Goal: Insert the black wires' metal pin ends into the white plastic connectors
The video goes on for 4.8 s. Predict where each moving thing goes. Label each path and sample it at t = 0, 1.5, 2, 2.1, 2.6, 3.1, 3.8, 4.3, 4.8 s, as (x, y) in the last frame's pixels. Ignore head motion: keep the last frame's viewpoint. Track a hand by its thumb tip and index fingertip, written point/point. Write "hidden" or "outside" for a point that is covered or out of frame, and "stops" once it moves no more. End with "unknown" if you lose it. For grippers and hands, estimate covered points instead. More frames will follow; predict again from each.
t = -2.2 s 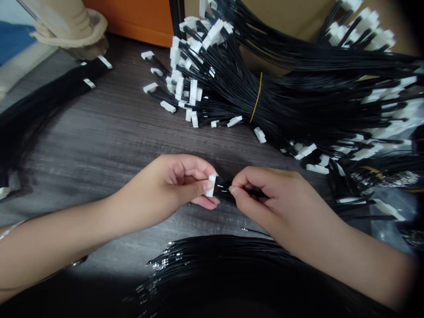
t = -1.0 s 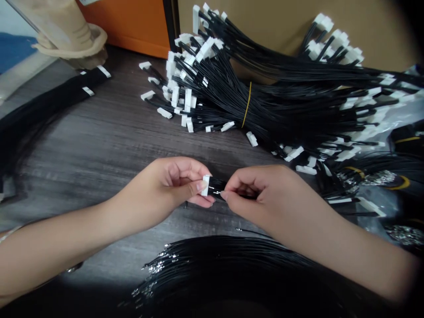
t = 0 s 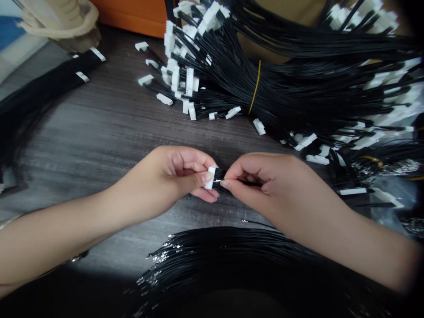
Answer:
black wire harness with white connectors: (217, 177) (219, 173) (219, 176) (220, 176) (218, 175) (219, 174) (232, 179) (225, 178) (236, 181)
black wire with metal pin: hidden hidden hidden hidden hidden hidden hidden (234, 226) (293, 176)
left hand: (218, 178)/(224, 178) (220, 175)/(223, 172) (220, 177)/(224, 175) (220, 177)/(224, 175) (222, 179)/(224, 178) (219, 176)/(222, 173) (211, 163)/(216, 160) (212, 168)/(216, 166) (215, 171)/(219, 164)
right hand: (231, 182)/(232, 196) (236, 181)/(233, 193) (232, 184)/(230, 193) (232, 183)/(230, 194) (224, 181)/(223, 193) (230, 179)/(229, 192) (215, 241)/(211, 252) (225, 228)/(222, 240) (269, 178)/(272, 186)

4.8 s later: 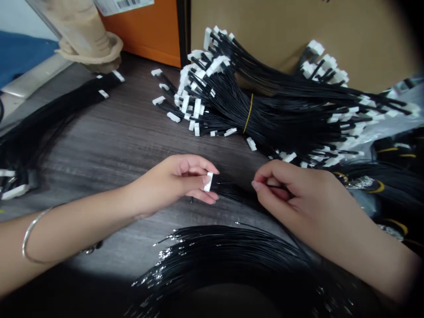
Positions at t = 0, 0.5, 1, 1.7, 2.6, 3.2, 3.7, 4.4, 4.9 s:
black wire harness with white connectors: (232, 189) (224, 185) (226, 185) (222, 184) (225, 188) (222, 187) (222, 184) (219, 184) (228, 183)
black wire with metal pin: (275, 186) (244, 192) (260, 185) (249, 195) hidden hidden hidden hidden hidden
black wire with metal pin: hidden hidden hidden hidden hidden (249, 207) (249, 185) (246, 186) hidden
left hand: (215, 180)/(219, 174) (218, 181)/(221, 175) (215, 181)/(220, 175) (216, 180)/(221, 176) (214, 178)/(220, 174) (212, 176)/(218, 173) (215, 179)/(221, 175) (215, 180)/(221, 177) (212, 172)/(220, 166)
right hand: (257, 187)/(259, 194) (240, 193)/(235, 194) (250, 181)/(248, 187) (237, 190)/(236, 196) (218, 224)/(213, 227) (231, 205)/(231, 212) (237, 184)/(237, 190) (233, 186)/(232, 191) (222, 218)/(209, 230)

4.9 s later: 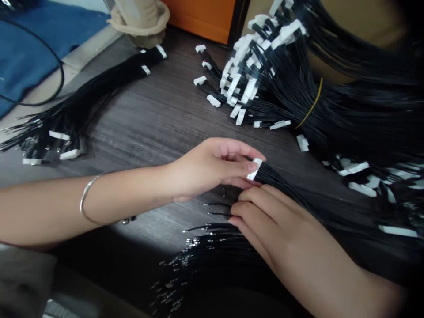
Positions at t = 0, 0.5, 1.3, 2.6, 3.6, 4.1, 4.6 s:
black wire harness with white connectors: (278, 184) (275, 180) (264, 175) (269, 176) (265, 170) (266, 169) (262, 168)
black wire with metal pin: (229, 215) (313, 182) (289, 181) (299, 186) (284, 188) (287, 187) (282, 185)
right hand: (263, 221)/(241, 229) (297, 187)/(295, 192) (276, 178)/(276, 182) (281, 183)/(281, 191) (276, 185)/(269, 189) (275, 185)/(271, 191) (269, 183)/(266, 191)

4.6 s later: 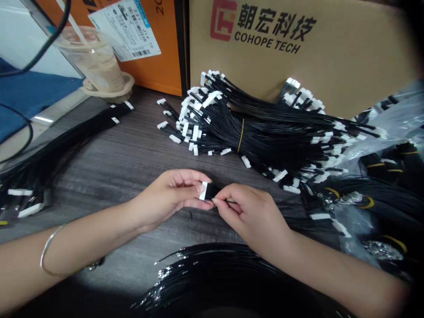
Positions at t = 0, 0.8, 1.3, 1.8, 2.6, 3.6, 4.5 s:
black wire harness with white connectors: (212, 191) hidden hidden (51, 136) (47, 163) stops
rubber-banded bundle of wire harnesses: (253, 134) (253, 134) (253, 134) (253, 134) (248, 126) (270, 136) (252, 135)
left hand: (209, 189)/(213, 182) outside/(275, 258) unknown

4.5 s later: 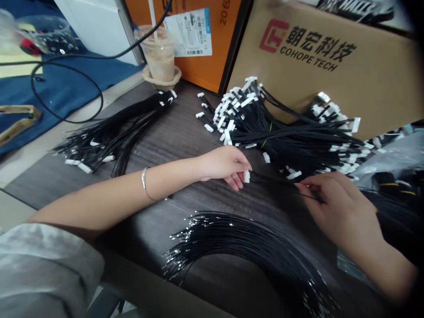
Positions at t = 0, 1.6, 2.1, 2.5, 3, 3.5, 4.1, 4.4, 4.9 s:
black wire harness with white connectors: (278, 181) (258, 170) (270, 175) (281, 180) (256, 181) (259, 187) stops
small bunch of black pinned wires: hidden (228, 200) (250, 220) (269, 205) (281, 196) (283, 197) stops
right hand: (300, 187)/(303, 187) (209, 201)/(212, 203) (224, 183)/(224, 171) unknown

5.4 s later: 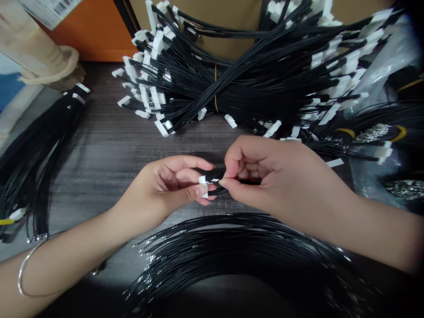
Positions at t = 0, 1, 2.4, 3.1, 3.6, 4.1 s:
black wire harness with white connectors: (214, 178) (211, 182) (211, 180) (220, 171) (214, 173) (212, 173)
small bunch of black pinned wires: (248, 181) (242, 188) (238, 179) (263, 158) (244, 183) (244, 182)
left hand: (208, 189)/(213, 169) (209, 188)/(215, 173) (213, 188)/(214, 168) (207, 179)/(208, 165) stops
right hand: (231, 183)/(234, 184) (226, 185)/(228, 194) (224, 181)/(223, 179) (243, 156)/(237, 160) (227, 183)/(216, 171) (227, 183)/(224, 174)

